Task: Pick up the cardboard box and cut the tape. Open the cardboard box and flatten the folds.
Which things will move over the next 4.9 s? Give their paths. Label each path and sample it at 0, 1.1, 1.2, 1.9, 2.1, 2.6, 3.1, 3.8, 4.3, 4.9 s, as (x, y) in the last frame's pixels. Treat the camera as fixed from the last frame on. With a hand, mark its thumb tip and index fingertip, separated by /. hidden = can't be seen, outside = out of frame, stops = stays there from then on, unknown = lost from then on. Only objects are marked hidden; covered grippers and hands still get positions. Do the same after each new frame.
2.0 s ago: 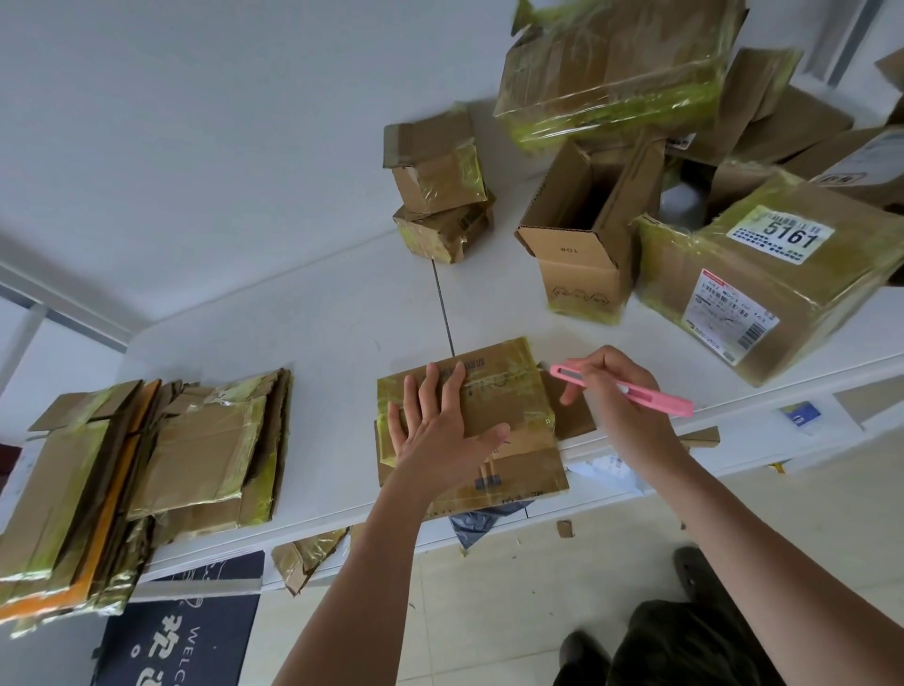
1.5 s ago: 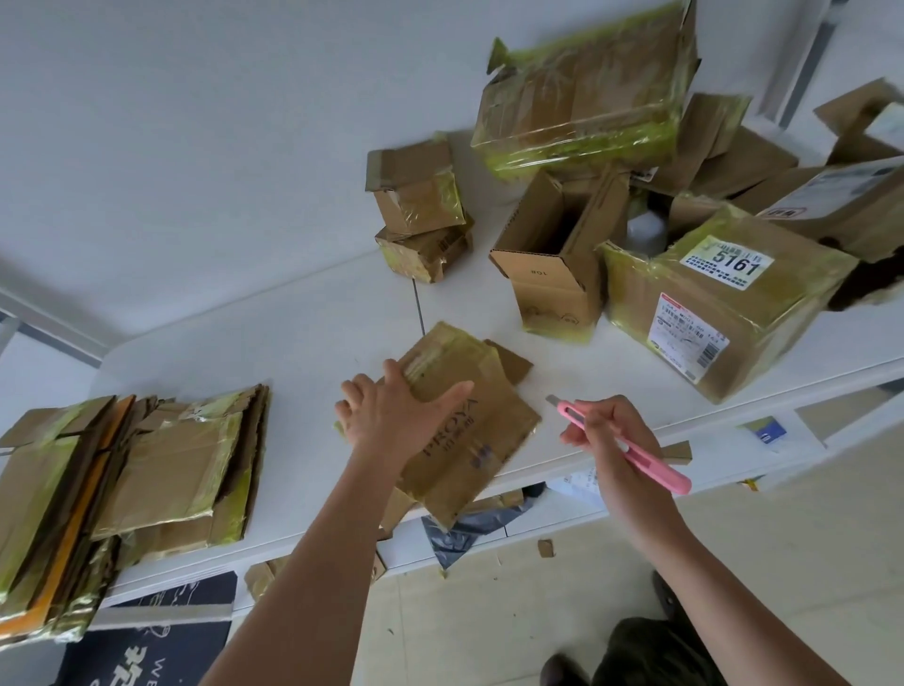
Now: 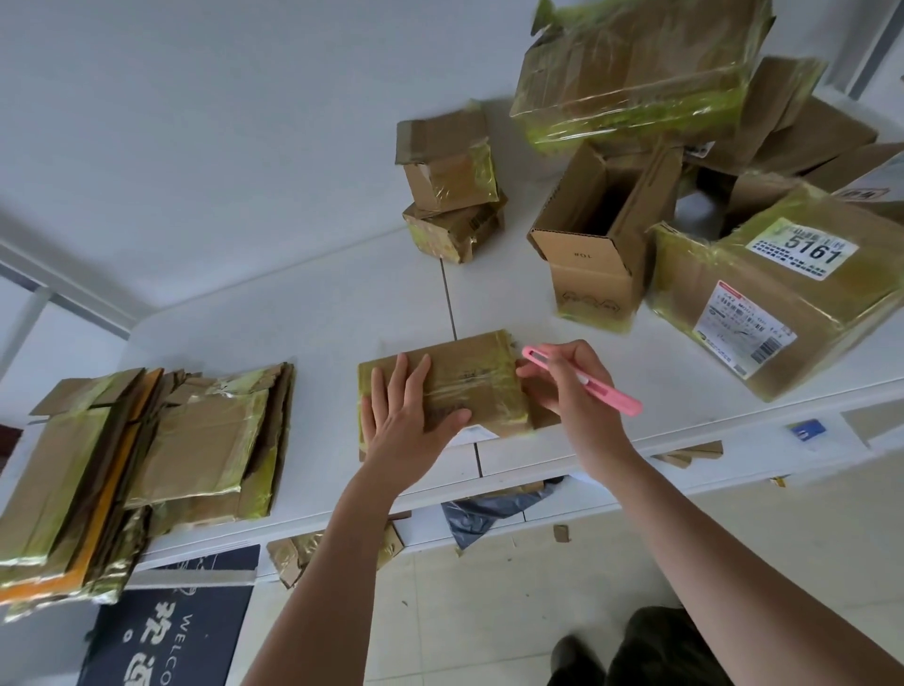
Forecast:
PROYA cardboard box: (449, 393) (451, 392) (451, 391) (450, 392) (449, 391) (451, 390) (450, 391) (450, 387) (451, 394) (418, 421)
pink utility knife: (581, 380) (605, 435) (605, 415) (565, 371) (569, 397) (602, 430) (568, 412) (585, 420) (603, 396) (542, 398)
left hand: (463, 405)/(421, 352) (462, 407)/(423, 351) (461, 406)/(422, 349) (461, 403)/(422, 349) (461, 404)/(423, 350) (461, 404)/(424, 349) (461, 405)/(425, 349) (460, 400)/(425, 347) (464, 400)/(425, 347) (391, 426)/(332, 381)
right hand: (548, 353)/(539, 358) (562, 407)/(559, 426) (562, 384)/(559, 404) (537, 349)/(537, 366) (541, 372)/(540, 390) (560, 404)/(562, 427) (540, 382)/(547, 398) (546, 393)/(555, 413) (607, 396)/(590, 364) (433, 416)/(446, 364)

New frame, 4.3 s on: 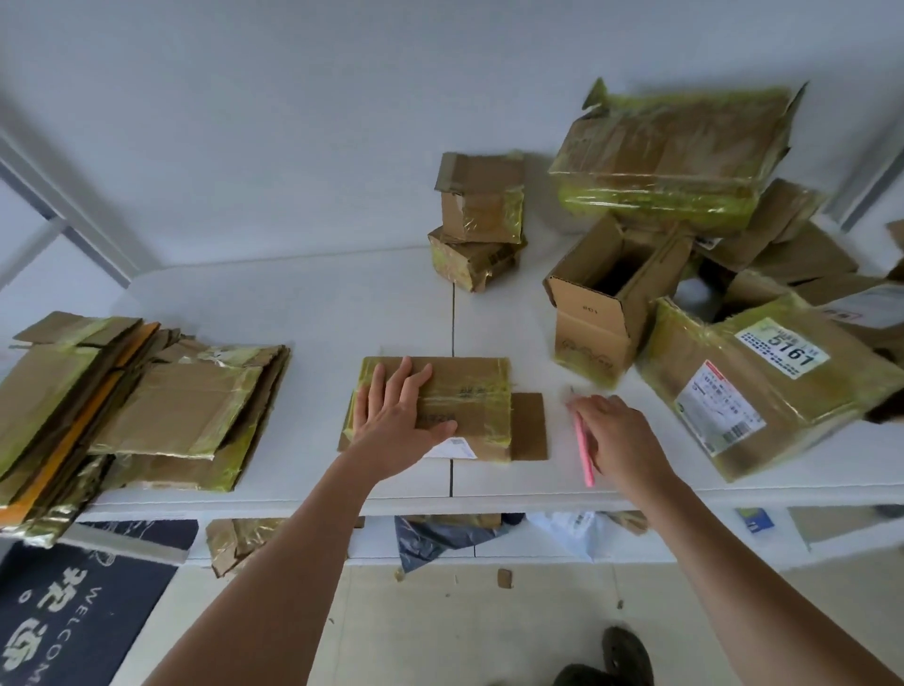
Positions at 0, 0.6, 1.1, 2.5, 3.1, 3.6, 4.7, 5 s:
PROYA cardboard box: (441, 409) (405, 428) (394, 443) (405, 439) (429, 442) (410, 446) (417, 430) (418, 424)
pink utility knife: (582, 441) (545, 428) stops
left hand: (452, 417)/(426, 360) (376, 427)/(329, 372) (377, 428)/(347, 421) (369, 419)/(333, 412) (417, 410)/(376, 391) (349, 449)/(300, 432) (373, 456)/(338, 417) (358, 442)/(344, 416)
right hand: (584, 443)/(574, 409) (422, 425)/(443, 379) (381, 437)/(396, 363) (430, 414)/(436, 376) (445, 428)/(464, 392) (450, 419)/(460, 389) (432, 430)/(492, 350) (452, 430)/(472, 356)

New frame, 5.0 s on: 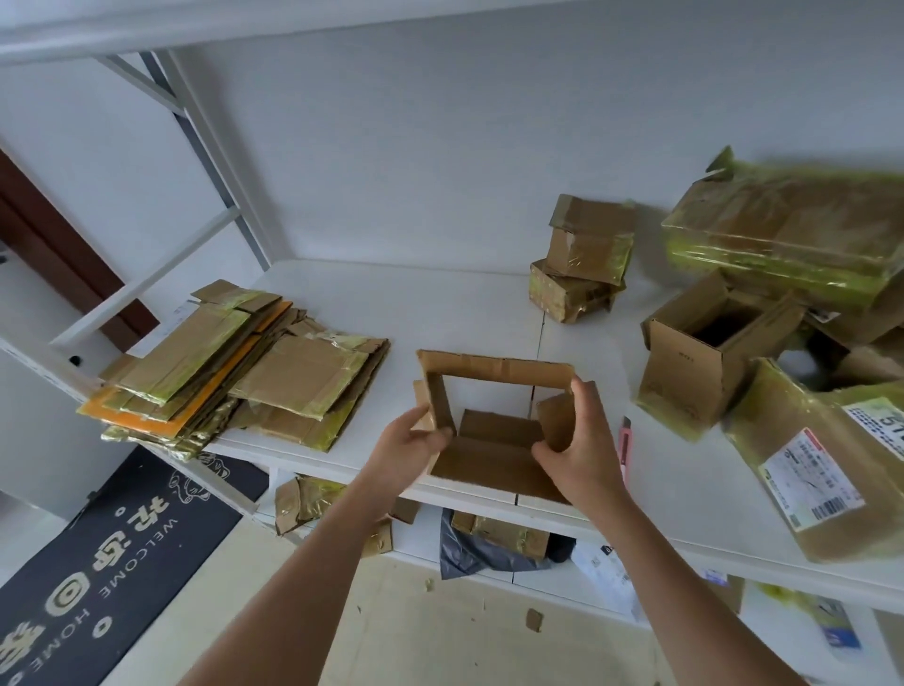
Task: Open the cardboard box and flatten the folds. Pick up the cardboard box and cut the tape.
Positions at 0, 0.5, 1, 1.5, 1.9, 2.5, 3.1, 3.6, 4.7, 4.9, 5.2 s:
PROYA cardboard box: (503, 429) (468, 477) (476, 481) (477, 485) (478, 487) (455, 472) (195, 342) (199, 362) (185, 340) stops
left hand: (449, 431)/(438, 408) (386, 482)/(388, 496) (410, 467)/(398, 428) (411, 476)/(400, 433) (415, 476)/(400, 438) (367, 461)/(380, 477) (132, 397)/(136, 400) (139, 389)/(102, 369) (338, 357)/(323, 323) (426, 374)/(411, 337) (483, 346)/(468, 307)
right hand: (532, 442)/(563, 378) (539, 531)/(486, 502) (475, 472)/(493, 457) (472, 478)/(491, 446) (477, 479)/(495, 445) (485, 448)/(484, 422) (220, 339)/(221, 306) (197, 352)/(216, 325) (401, 328)/(410, 297) (518, 334)/(530, 301) (562, 270)/(565, 229)

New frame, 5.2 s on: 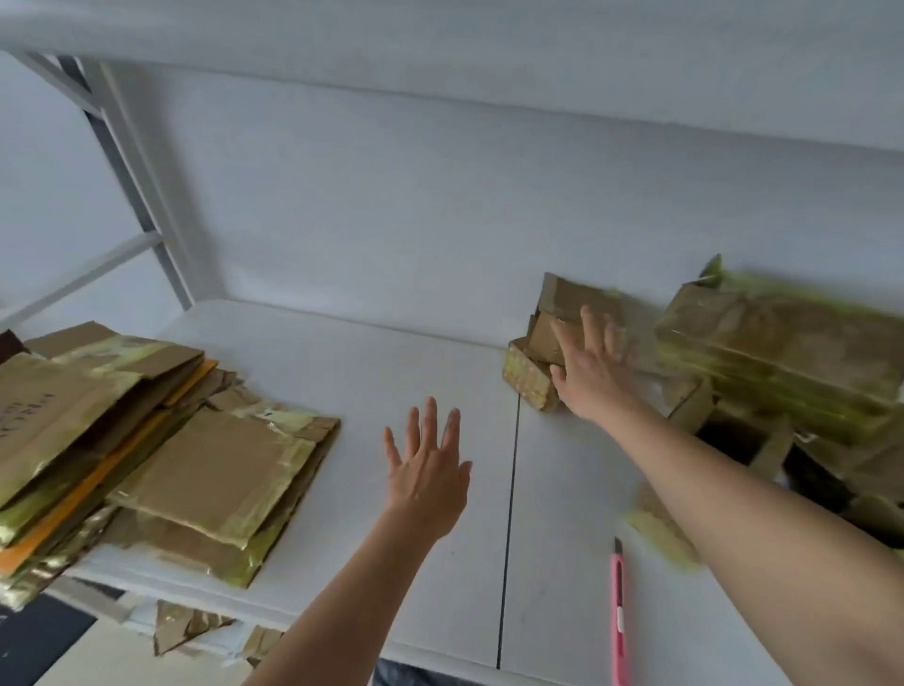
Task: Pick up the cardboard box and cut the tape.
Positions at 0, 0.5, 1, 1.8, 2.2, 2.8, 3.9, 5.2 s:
pink utility knife: (619, 615) (619, 615) (619, 615) (619, 615) (619, 615) (619, 615) (560, 517) (540, 573)
small taped cardboard box: (576, 320) (571, 331) (491, 482) (502, 523) (500, 536) (484, 575) (486, 571) (475, 571)
left hand: (466, 451)/(450, 399) (427, 456)/(423, 401) (366, 414)/(379, 422) (460, 439)/(462, 465) (495, 506)/(470, 463) (476, 535)/(466, 510) (477, 532)/(461, 509) (460, 515)/(458, 509)
right hand: (555, 362)/(559, 317) (559, 339)/(553, 333) (545, 473)/(535, 470) (591, 502)/(595, 468) (561, 567)/(558, 548) (534, 600)/(531, 580) (513, 489)/(506, 481) (492, 536)/(504, 552)

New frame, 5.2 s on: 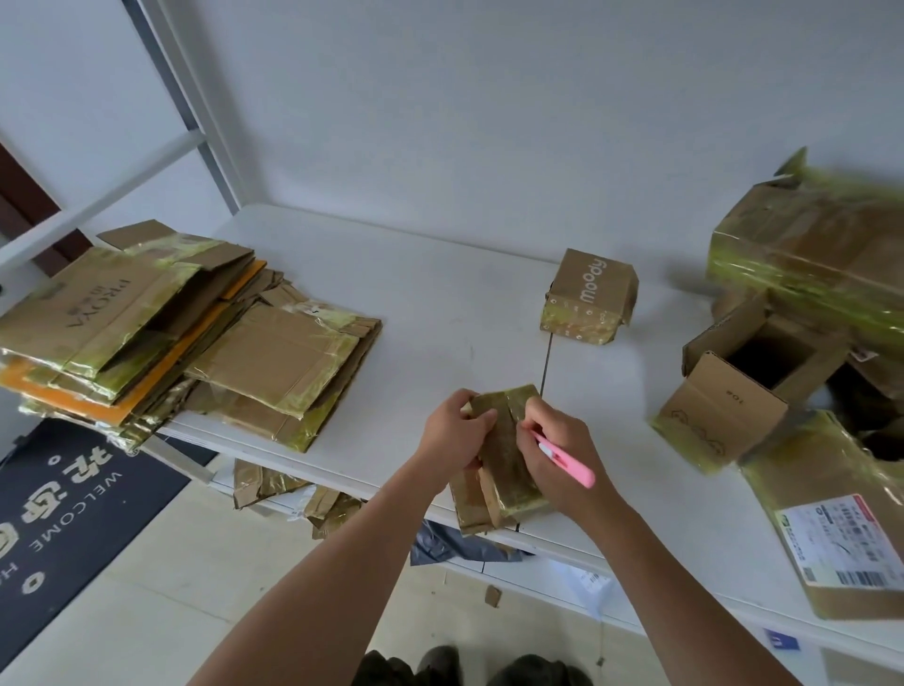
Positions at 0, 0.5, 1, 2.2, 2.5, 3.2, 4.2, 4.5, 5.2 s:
pink utility knife: (561, 457) (619, 525) (752, 553) (758, 545) (765, 555) (779, 598) (676, 530) (674, 512) (665, 569)
small taped cardboard box: (501, 458) (511, 457) (533, 464) (573, 466) (571, 466) (563, 450) (535, 459) (534, 457) (528, 456)
left hand: (489, 407)/(488, 403) (492, 407)/(490, 405) (505, 411)/(486, 423) (584, 470)/(570, 391) (585, 469)/(571, 390) (594, 439)/(525, 381) (550, 455)/(556, 386) (547, 468)/(558, 389) (544, 473)/(560, 390)
right hand: (518, 425)/(528, 437) (544, 478)/(562, 499) (644, 483)/(661, 501) (666, 474)/(659, 487) (664, 484)/(657, 495) (674, 518)/(676, 526) (614, 463)/(607, 471) (612, 449)/(610, 467) (612, 498)/(602, 513)

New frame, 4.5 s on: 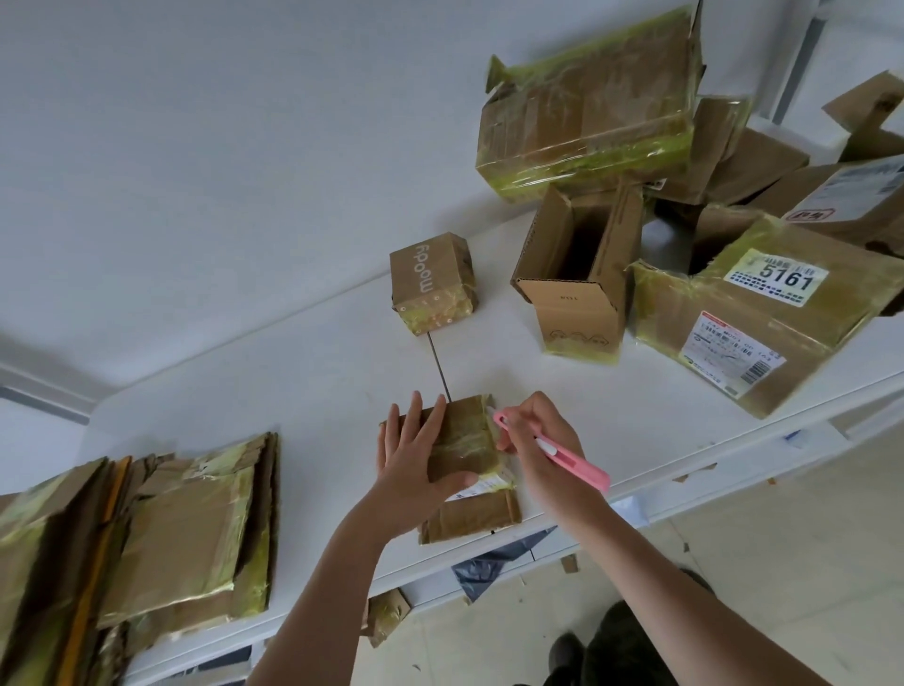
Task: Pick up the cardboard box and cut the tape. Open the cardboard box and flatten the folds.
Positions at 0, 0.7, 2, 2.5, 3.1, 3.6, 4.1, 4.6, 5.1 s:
pink utility knife: (552, 451) (580, 504) (581, 437) stops
small taped cardboard box: (458, 464) (453, 467) (415, 436) (411, 433) (428, 438) (427, 426) (451, 431) (436, 453) (427, 431)
left hand: (474, 465)/(440, 390) (476, 471)/(444, 389) (393, 447)/(377, 408) (398, 445)/(389, 412) (392, 458)/(385, 425) (425, 445)/(376, 399) (410, 443)/(409, 394) (426, 469)/(387, 458) (399, 440)/(354, 388)
right hand: (504, 415)/(510, 433) (523, 462)/(530, 477) (386, 442)/(404, 373) (404, 427)/(409, 372) (465, 446)/(427, 391) (477, 405)/(410, 374) (479, 445)/(465, 383) (465, 471)/(472, 418) (431, 436)/(406, 372)

